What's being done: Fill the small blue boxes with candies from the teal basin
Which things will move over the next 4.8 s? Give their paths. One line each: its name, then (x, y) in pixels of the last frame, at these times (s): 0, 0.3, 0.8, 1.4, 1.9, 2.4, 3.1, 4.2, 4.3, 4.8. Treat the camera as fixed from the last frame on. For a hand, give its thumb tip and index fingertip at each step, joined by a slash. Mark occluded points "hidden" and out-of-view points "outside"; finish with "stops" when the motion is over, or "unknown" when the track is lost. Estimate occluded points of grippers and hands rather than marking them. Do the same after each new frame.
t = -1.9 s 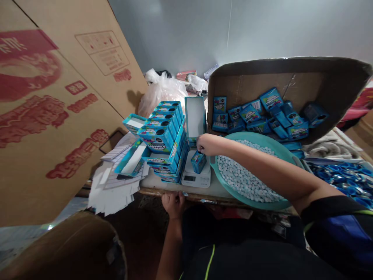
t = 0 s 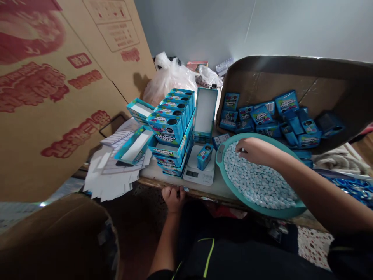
left hand: (181, 186)/(179, 191) (180, 187)/(179, 190) (180, 186)/(179, 190) (179, 186)/(179, 189) (181, 186)/(179, 190) (181, 186)/(179, 189) (180, 191)/(182, 193) (236, 166)/(242, 166) (236, 166)/(242, 166) (225, 148)/(228, 146)
right hand: (240, 155)/(239, 158) (244, 157)/(242, 158) (213, 144)/(210, 146) (206, 148)/(201, 149) (234, 159)/(232, 157) (239, 164)/(238, 165) (235, 162)/(237, 166) (243, 156)/(239, 153) (244, 157)/(241, 154) (240, 159)/(239, 155)

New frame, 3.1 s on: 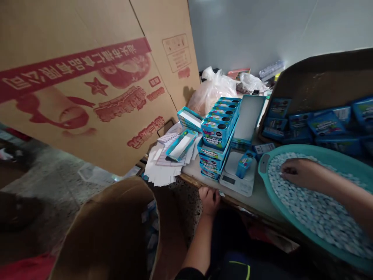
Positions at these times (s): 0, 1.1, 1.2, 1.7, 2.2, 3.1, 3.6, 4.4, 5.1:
left hand: (215, 191)/(216, 193) (285, 178)/(293, 179) (284, 177)/(294, 179) (275, 154)/(278, 152) (244, 148)/(244, 147) (246, 196)/(249, 194) (242, 201)/(245, 197) (250, 155)/(254, 155) (256, 159)/(256, 153)
right hand: (283, 173)/(285, 179) (295, 167)/(289, 164) (297, 169)/(292, 165) (291, 171)/(290, 166) (290, 171)/(289, 167) (291, 172)/(292, 169) (289, 174)/(291, 171) (296, 176)/(290, 175) (297, 171)/(290, 172)

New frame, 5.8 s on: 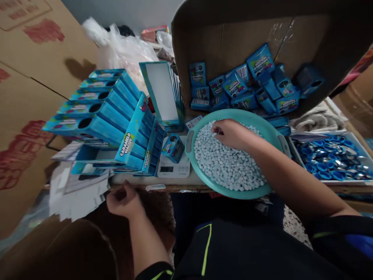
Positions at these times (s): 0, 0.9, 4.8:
left hand: (126, 180)/(122, 188) (125, 177)/(125, 181) (199, 193)/(193, 179)
right hand: (215, 135)/(212, 134) (190, 149)/(168, 147) (252, 147)/(247, 142)

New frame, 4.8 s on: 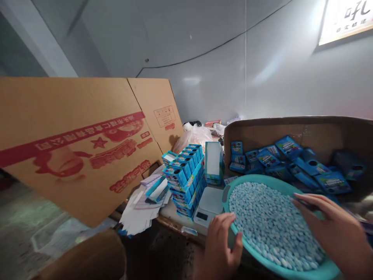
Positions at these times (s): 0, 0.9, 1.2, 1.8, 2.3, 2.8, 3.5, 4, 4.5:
small blue candy box: hidden hidden hidden (179, 173) (179, 170) (182, 170) (181, 165) (181, 167) (181, 169)
left hand: (234, 235)/(231, 215) (175, 171)/(177, 172) (189, 181)/(178, 177) (183, 169)/(180, 175) (183, 166)/(180, 166) (185, 168)/(182, 169) (182, 164)/(181, 160) unknown
right hand: (282, 204)/(281, 202) (232, 193)/(227, 188) (225, 183)/(221, 181) (183, 166)/(180, 164) (177, 172)/(181, 162) unknown

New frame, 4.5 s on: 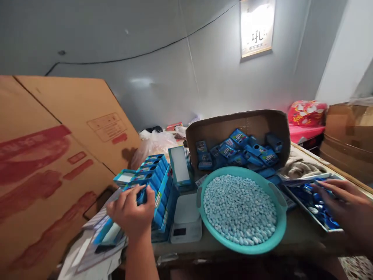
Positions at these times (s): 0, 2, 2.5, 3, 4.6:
right hand: (315, 192)/(306, 192) (339, 196)/(333, 187) (339, 201)/(326, 194) (325, 181)/(320, 181) (164, 168)/(152, 175)

